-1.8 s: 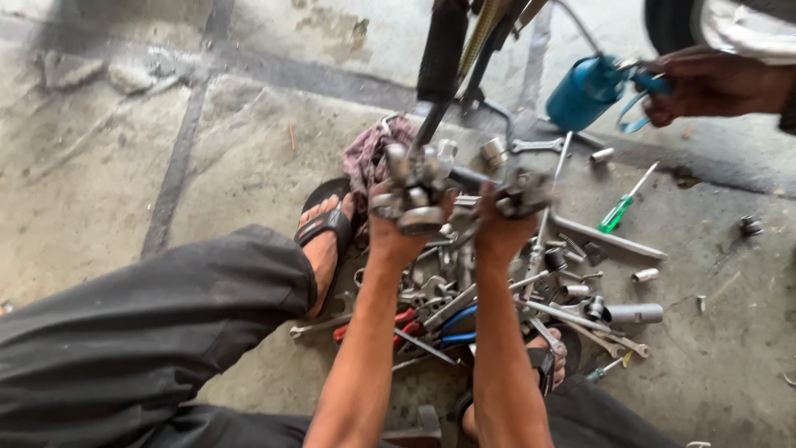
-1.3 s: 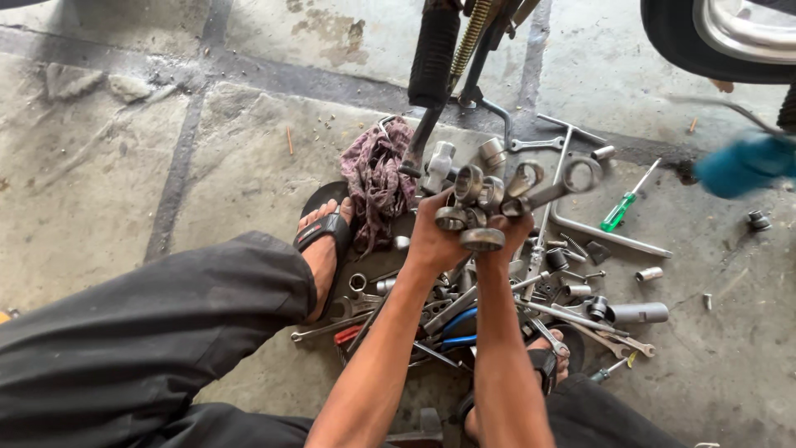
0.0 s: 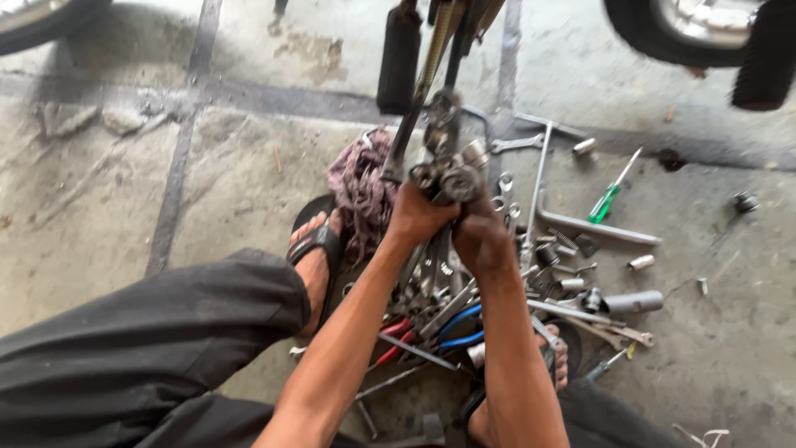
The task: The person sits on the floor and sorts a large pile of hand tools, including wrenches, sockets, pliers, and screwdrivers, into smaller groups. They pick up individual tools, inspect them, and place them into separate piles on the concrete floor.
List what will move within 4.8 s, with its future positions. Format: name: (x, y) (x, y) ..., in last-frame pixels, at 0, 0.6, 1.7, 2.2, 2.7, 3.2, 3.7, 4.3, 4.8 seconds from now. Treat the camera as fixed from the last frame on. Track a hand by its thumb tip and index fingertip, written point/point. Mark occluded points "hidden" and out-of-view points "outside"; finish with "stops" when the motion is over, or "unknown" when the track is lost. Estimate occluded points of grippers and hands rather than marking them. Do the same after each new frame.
bundle of ring wrenches: (445, 162) (727, 241) outside outside outside outside (663, 429) stops
bundle of mixed spanners: hidden hidden hidden hidden hidden (410, 218) (410, 218) (410, 218) (428, 207)
left hand: (458, 204)/(452, 183) (655, 263)/(635, 244) outside outside outside outside (529, 314)/(529, 305) (396, 213)/(400, 200) (418, 210)/(418, 209)
right hand: (467, 228)/(454, 169) (617, 330)/(633, 257) outside outside outside outside (552, 308)/(562, 298) (498, 238)/(494, 220) (457, 174)/(461, 147)

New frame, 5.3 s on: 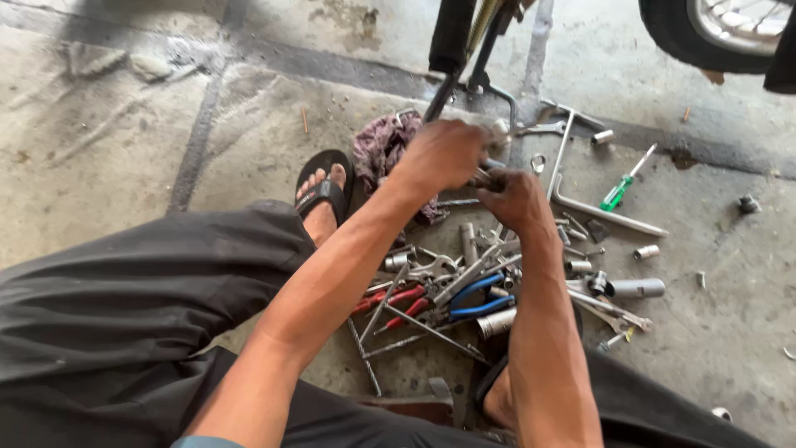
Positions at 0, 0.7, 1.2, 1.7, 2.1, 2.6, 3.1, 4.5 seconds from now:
bundle of mixed spanners: (485, 172) (433, 92) (437, 96) (456, 91) (482, 163) (475, 147) (462, 143) (456, 167)
left hand: (477, 149)/(487, 150) (423, 109)/(450, 124) (470, 116)/(441, 141) (481, 127)/(464, 153) (501, 183)/(487, 199) (496, 165)/(488, 178) (478, 160)/(475, 175) (489, 182)/(471, 194)
right hand: (491, 194)/(493, 184) (441, 229)/(438, 226) (361, 303)/(370, 306) (528, 199)/(535, 196) (522, 198)/(547, 193) (535, 148)/(530, 145) (498, 158)/(497, 157) (602, 246)/(603, 235)

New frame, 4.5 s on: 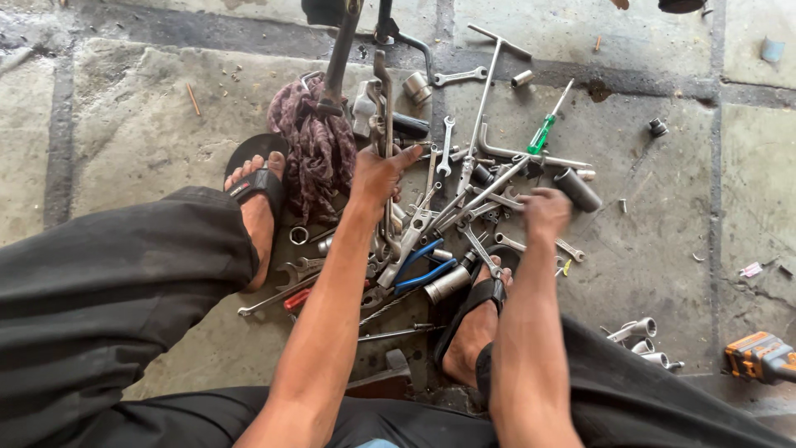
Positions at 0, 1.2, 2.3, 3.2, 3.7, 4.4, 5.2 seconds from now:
bundle of mixed spanners: (383, 137) (394, 132) (388, 135) (376, 159) (383, 150) (384, 151) (378, 142)
small open-end spanner: (567, 248) (579, 219) (578, 198) (562, 225) stops
left hand: (419, 150)/(403, 164) (426, 149)/(415, 159) (417, 150)/(409, 162) (405, 172)/(395, 181) (407, 161)/(405, 160) (407, 174)/(402, 175) (402, 171)/(396, 163)
right hand: (535, 201)/(535, 190) (531, 245)/(554, 246) (564, 209)/(579, 206) (425, 172)/(441, 169) (453, 127)/(456, 129) (434, 190)/(450, 187) (452, 137)/(456, 128)

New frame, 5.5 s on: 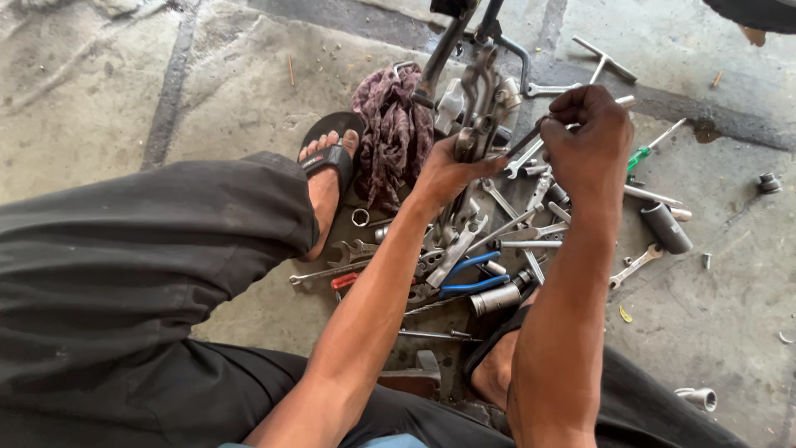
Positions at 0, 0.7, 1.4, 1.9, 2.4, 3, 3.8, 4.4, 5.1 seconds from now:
bundle of mixed spanners: (476, 124) (483, 123) (420, 101) (403, 102) (436, 119) (460, 144) (478, 139) (485, 132) (454, 117)
red-handled screwdriver: (346, 280) (346, 280) (346, 280) (346, 280) (346, 280) (346, 280) (346, 280) (344, 298) (430, 263)
left hand: (504, 165)/(489, 159) (506, 161)/(498, 152) (445, 126)/(438, 116) (431, 126)/(427, 120) (462, 148)/(455, 142) (493, 159)/(486, 156) (479, 183)/(471, 168) (483, 184)/(473, 169) (467, 153)/(461, 137)
right hand: (551, 120)/(561, 109) (523, 132)/(521, 126) (417, 243)/(421, 231) (494, 198)/(496, 195) (554, 204)/(560, 198) (485, 185)/(489, 188) (392, 272)/(397, 252) (338, 282)/(339, 250) (434, 225)/(439, 221)

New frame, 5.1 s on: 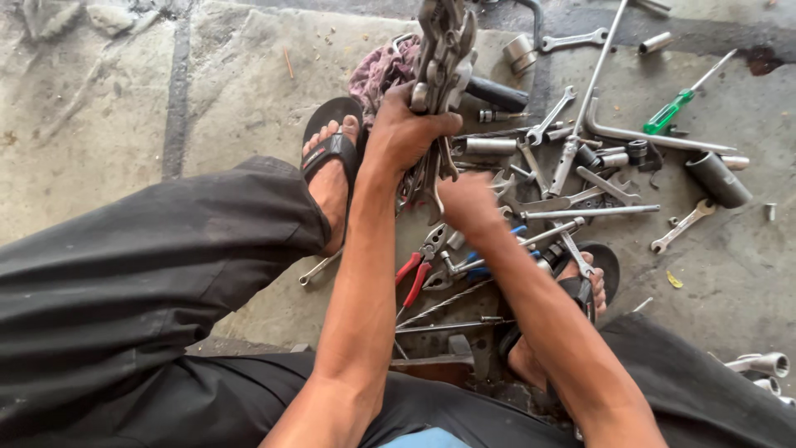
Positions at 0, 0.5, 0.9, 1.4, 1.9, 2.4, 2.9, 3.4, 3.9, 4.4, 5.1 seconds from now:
bundle of mixed spanners: (435, 85) (484, 75) (470, 70) (461, 102) (461, 121) (467, 144) (479, 148) (483, 143) (472, 150) (493, 148) (475, 155)
wide double open-end spanner: (573, 40) (573, 40) (573, 40) (573, 40) (573, 40) (573, 40) (573, 40) (542, 56) (511, 117) hidden hidden
shiny open-end spanner: (551, 116) (551, 116) (551, 116) (551, 116) (551, 116) (562, 93) hidden hidden hidden hidden hidden
red-handled screwdriver: (421, 253) (474, 228) stops
left hand: (454, 123)/(447, 106) (494, 135)/(486, 109) (484, 128)/(479, 108) (474, 141)/(472, 125) (483, 133)/(481, 135) (487, 155)/(487, 152) (500, 165)/(500, 159) (506, 158)/(501, 157) (487, 150)/(491, 148) (516, 159)/(512, 159) (494, 160)/(498, 159)
right hand: (441, 203)/(446, 197) (371, 231)/(366, 219) (486, 188)/(481, 173) (472, 194)/(473, 195) (485, 160)/(485, 154) (539, 110)/(569, 104) (548, 66)/(557, 39) (550, 80)/(550, 82) (495, 145)/(490, 150) (660, 146)/(656, 153) (610, 185)/(618, 187)

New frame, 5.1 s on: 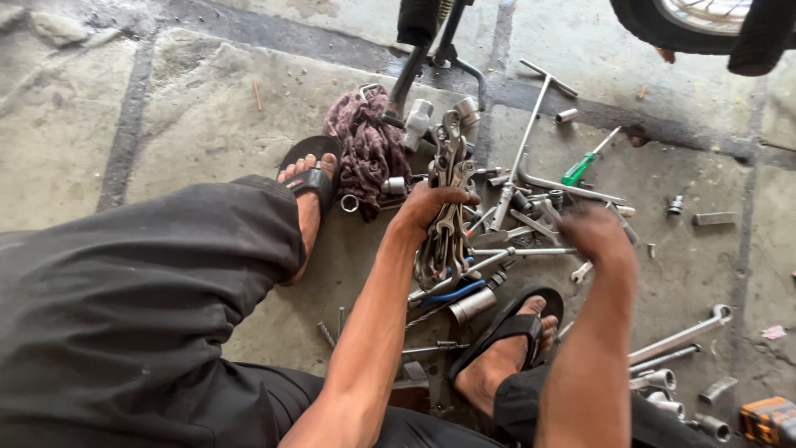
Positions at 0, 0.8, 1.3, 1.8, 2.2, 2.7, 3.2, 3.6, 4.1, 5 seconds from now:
bundle of mixed spanners: (446, 193) (431, 203) (439, 210) (446, 206) (445, 206) (426, 190) (410, 200) (402, 195) (408, 198) (459, 201)
left hand: (464, 197)/(466, 198) (449, 192)/(444, 188) (458, 199)/(451, 193) (470, 204)/(461, 199) (465, 203)/(458, 196) (445, 189)/(449, 189) (419, 180)/(421, 184) (417, 183)/(416, 183) (413, 180)/(419, 184) (480, 199)/(480, 186)
right hand: (547, 224)/(552, 227) (506, 225)/(521, 236) (515, 248)/(517, 251) (544, 246)/(557, 222) (535, 250)/(542, 249) (452, 201)/(456, 193) (471, 199)/(486, 195) (467, 206)/(476, 200) (468, 163)/(467, 155) (465, 172)/(486, 161)

